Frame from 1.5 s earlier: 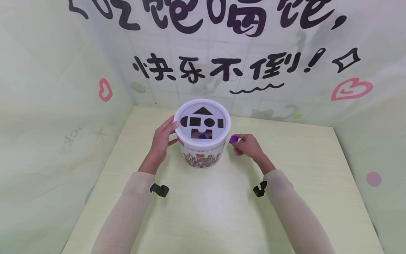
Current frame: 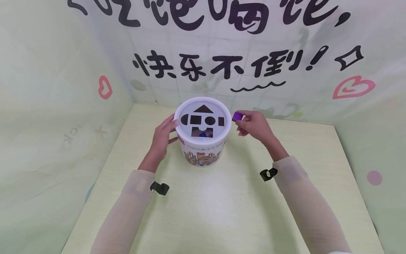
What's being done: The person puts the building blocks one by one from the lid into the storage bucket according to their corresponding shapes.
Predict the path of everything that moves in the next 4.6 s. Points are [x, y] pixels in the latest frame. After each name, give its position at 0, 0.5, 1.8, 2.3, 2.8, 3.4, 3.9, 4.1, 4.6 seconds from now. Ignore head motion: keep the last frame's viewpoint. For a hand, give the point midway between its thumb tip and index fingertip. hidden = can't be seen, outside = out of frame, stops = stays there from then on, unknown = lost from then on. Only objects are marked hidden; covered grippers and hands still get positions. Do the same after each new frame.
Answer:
purple cube block: [237, 116] [237, 113] [219, 110] [209, 112] [200, 113] [196, 118] [195, 119] hidden hidden
right hand: [230, 118] [230, 114] [212, 111] [202, 113] [192, 115] [188, 118] [187, 119] [188, 118] [192, 116]

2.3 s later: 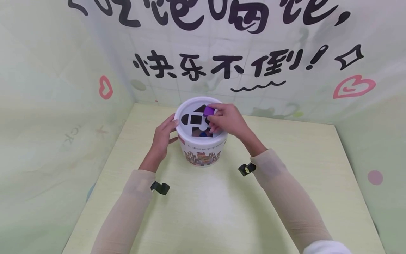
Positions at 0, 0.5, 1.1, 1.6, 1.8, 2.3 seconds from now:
purple cube block: [209, 111] [200, 113] [196, 117] [195, 119] hidden hidden
right hand: [202, 112] [193, 115] [188, 118] [187, 119] [188, 117] [192, 115]

